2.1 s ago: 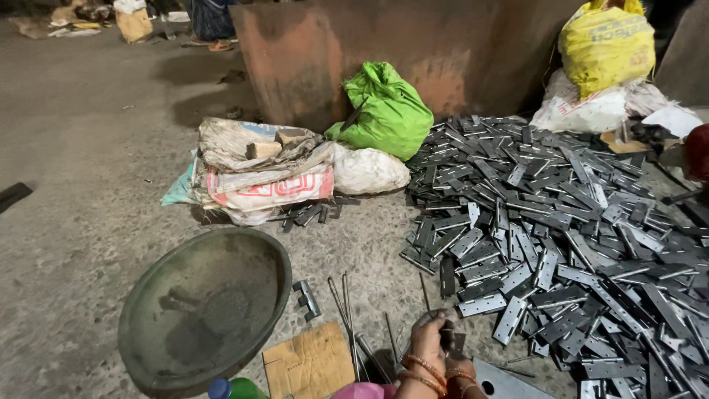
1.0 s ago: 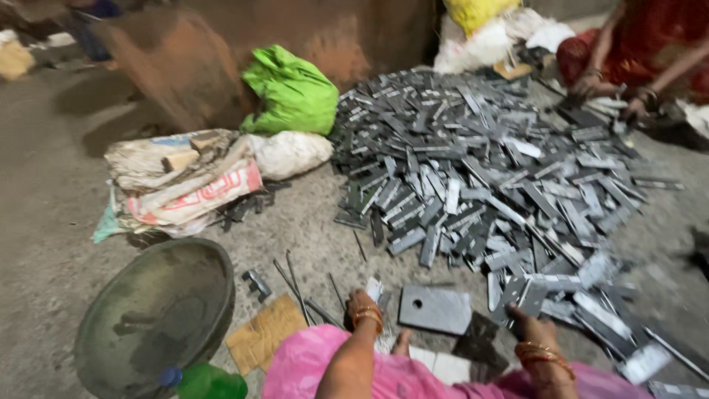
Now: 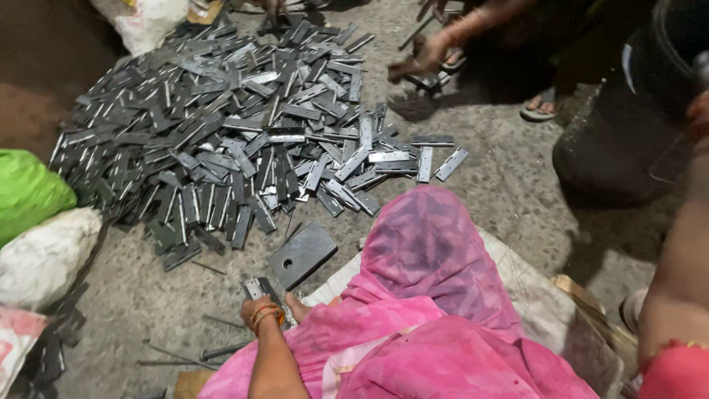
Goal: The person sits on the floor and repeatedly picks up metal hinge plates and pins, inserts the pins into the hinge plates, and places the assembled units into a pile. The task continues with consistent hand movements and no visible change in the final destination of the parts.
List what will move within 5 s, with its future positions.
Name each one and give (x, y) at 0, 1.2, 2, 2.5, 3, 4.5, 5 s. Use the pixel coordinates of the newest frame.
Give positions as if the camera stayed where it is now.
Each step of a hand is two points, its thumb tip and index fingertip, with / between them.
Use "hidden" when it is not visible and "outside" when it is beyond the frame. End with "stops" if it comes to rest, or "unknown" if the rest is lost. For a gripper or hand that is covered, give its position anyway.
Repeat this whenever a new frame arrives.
stack of open steel hinges: (260, 292) (365, 241) (426, 210) (674, 70) hidden hidden hidden
brown rag: hidden hidden (374, 175) (374, 175) (374, 175) (363, 173) (293, 223)
left hand: (269, 291)/(257, 298) (369, 252)/(350, 241) (307, 261)/(313, 254) (301, 273)/(305, 269) (301, 272)/(306, 268) (313, 280)/(323, 278) (311, 254)/(318, 253)
right hand: (680, 44)/(698, 31) (369, 266)/(364, 253) (431, 230)/(429, 219) (652, 73)/(662, 67) (590, 57)/(604, 45) (385, 158)/(388, 154) unknown

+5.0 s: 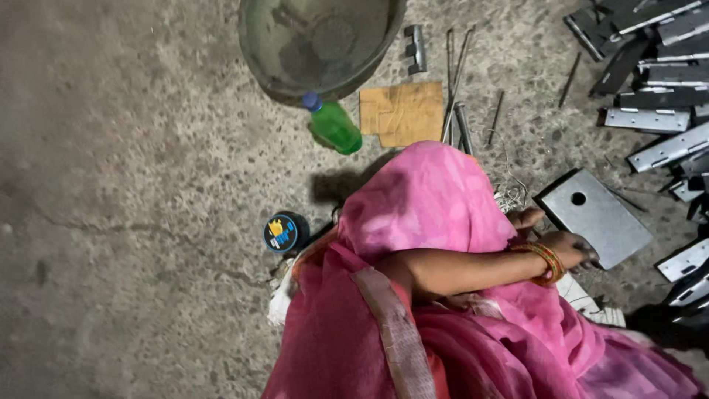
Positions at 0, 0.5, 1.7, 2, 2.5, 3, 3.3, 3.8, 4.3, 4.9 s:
brown rag: outside (614, 126) (397, 118) stops
bunch of long wire rods: (454, 83) (454, 83) (454, 83) (454, 83) (454, 83) (454, 83) (454, 83) (454, 83) (454, 83) (466, 72)
steel butt hinge: hidden hidden hidden (682, 156) (693, 155) (688, 153) outside (611, 215) (682, 283) (617, 280)
left hand: (626, 251)/(621, 257) (661, 285)/(648, 281) (598, 278)/(595, 282) (579, 259)/(579, 265) (646, 167)/(641, 141) (644, 166)/(634, 162) (669, 139)/(662, 125) (576, 224)/(577, 213) (572, 158)/(562, 149) (446, 106)/(441, 97)

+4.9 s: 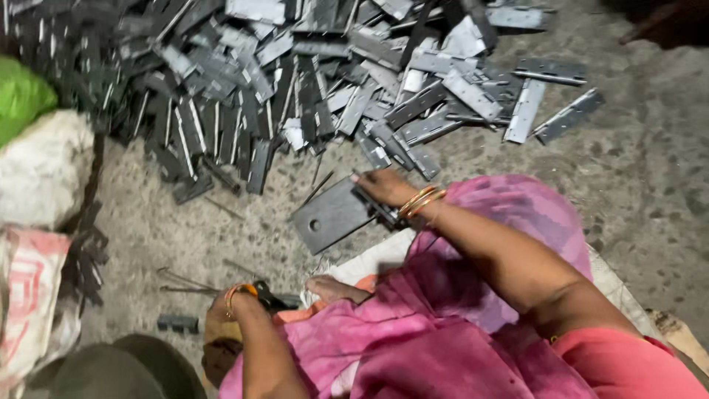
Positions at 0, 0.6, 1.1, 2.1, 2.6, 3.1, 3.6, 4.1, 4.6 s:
bunch of long wire rods: (197, 286) (291, 228) (454, 126) stops
steel butt hinge: (377, 205) (370, 170) (365, 170) (349, 193) (402, 109) (401, 117) (362, 149) (301, 218) (301, 218)
steel butt hinge: hidden hidden hidden (387, 144) (387, 164) (387, 184) (285, 177) (295, 216) (358, 179)
left hand: (235, 286)/(228, 288) (378, 160)/(367, 156) (345, 177)/(353, 169) (347, 200)/(354, 195) (379, 147)/(379, 114) (389, 195)/(375, 180) (296, 195)/(293, 190) (306, 230)/(292, 225) (375, 192)/(355, 191)
right hand: (352, 178)/(365, 187) (361, 140)/(350, 164) (370, 131)/(369, 129) (354, 182)/(359, 181) (414, 97)/(416, 97) (419, 97)/(434, 90) (380, 129)/(381, 126) (359, 188)/(358, 172) (351, 173)/(361, 169)

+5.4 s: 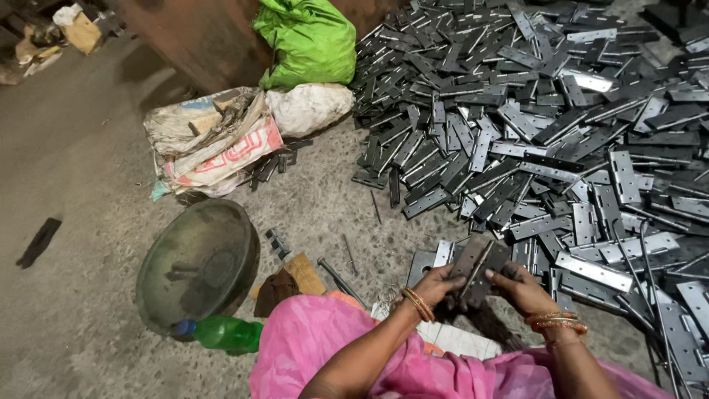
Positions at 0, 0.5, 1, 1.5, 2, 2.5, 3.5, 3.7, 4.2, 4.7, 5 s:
steel butt hinge: (479, 269) (448, 267) stops
steel butt hinge: (427, 202) (427, 202) (427, 202) (430, 206) (415, 223) (420, 259) (416, 257) (429, 254) (492, 285) (482, 300) (485, 303)
left hand: (468, 278)/(477, 267) (445, 279)/(441, 275) (441, 277)/(433, 265) (419, 228)/(413, 203) (414, 224)/(409, 222) (417, 276)/(406, 258) (418, 275)/(411, 264) (438, 269)/(425, 256) (487, 302)/(472, 287) (465, 299)/(458, 294) (465, 304)/(461, 298)
right hand: (487, 273)/(482, 268) (500, 275)/(499, 268) (495, 289)/(492, 281) (497, 290)/(493, 282) (496, 290)/(491, 284) (496, 288)/(491, 281) (487, 279)/(485, 272) (478, 271)/(478, 263) (494, 271)/(494, 267) (479, 284)/(479, 278) (487, 288)/(486, 278)

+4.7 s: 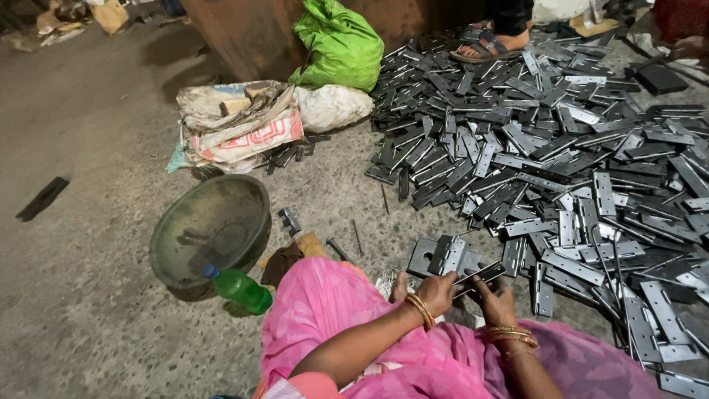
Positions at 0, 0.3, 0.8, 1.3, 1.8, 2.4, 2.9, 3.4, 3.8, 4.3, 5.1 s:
steel butt hinge: (477, 279) (480, 283) (473, 293) (435, 273) (443, 267) (444, 261) stops
steel butt hinge: (543, 289) (543, 289) (543, 289) (543, 289) (543, 300) (535, 288) (500, 282) (454, 288) (411, 208) (419, 249) (418, 249)
left hand: (459, 285)/(453, 281) (459, 289)/(456, 284) (463, 293)/(466, 288) (431, 272)/(429, 277) (437, 290)/(429, 270) (440, 282)/(439, 268) (469, 281)/(458, 274) (458, 272)/(461, 275) (416, 224)/(410, 219) (417, 264)/(410, 252) (414, 267)/(406, 259)
right hand: (474, 272)/(474, 268) (480, 277)/(479, 270) (480, 294)/(482, 282) (484, 292)/(487, 283) (500, 291)/(524, 291) (525, 302)/(547, 312) (488, 279)/(495, 288) (444, 294)/(451, 274) (468, 292)/(470, 283) stops

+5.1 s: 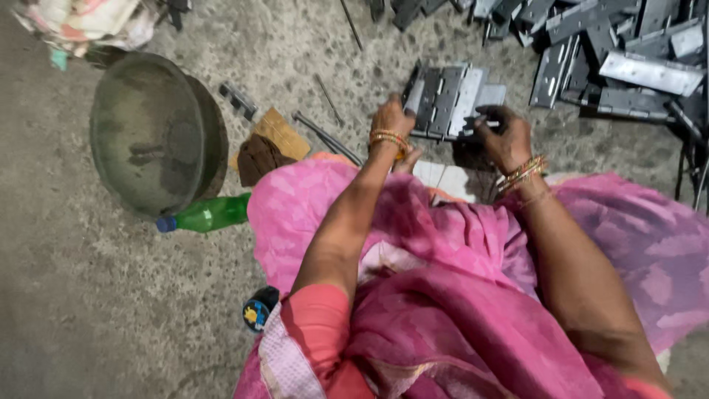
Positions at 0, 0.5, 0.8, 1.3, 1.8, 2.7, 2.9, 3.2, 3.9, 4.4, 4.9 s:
steel butt hinge: (411, 86) (492, 118) (487, 116) (478, 126) (454, 109) hidden hidden hidden hidden hidden hidden
stack of open steel hinges: hidden hidden hidden hidden hidden (461, 95) (478, 89) (503, 94) (512, 100) (498, 72) (495, 88)
left hand: (410, 104)/(399, 94) (482, 142)/(468, 118) (470, 143)/(463, 128) (462, 134)/(466, 130) (442, 115)/(438, 111) (432, 105)/(430, 100) (450, 104)/(448, 97) (483, 114)/(482, 105) (511, 105)/(485, 88) (495, 100)/(470, 64) (485, 102)/(478, 58)
right hand: (479, 122)/(481, 109) (481, 112)/(483, 103) (474, 125)/(479, 107) (481, 135)/(480, 124) (491, 117)/(492, 104) (495, 88)/(499, 90) (497, 81)/(499, 88) (522, 65)/(505, 99) (492, 94)/(525, 105) (480, 87)/(497, 77) (469, 107)/(476, 81)

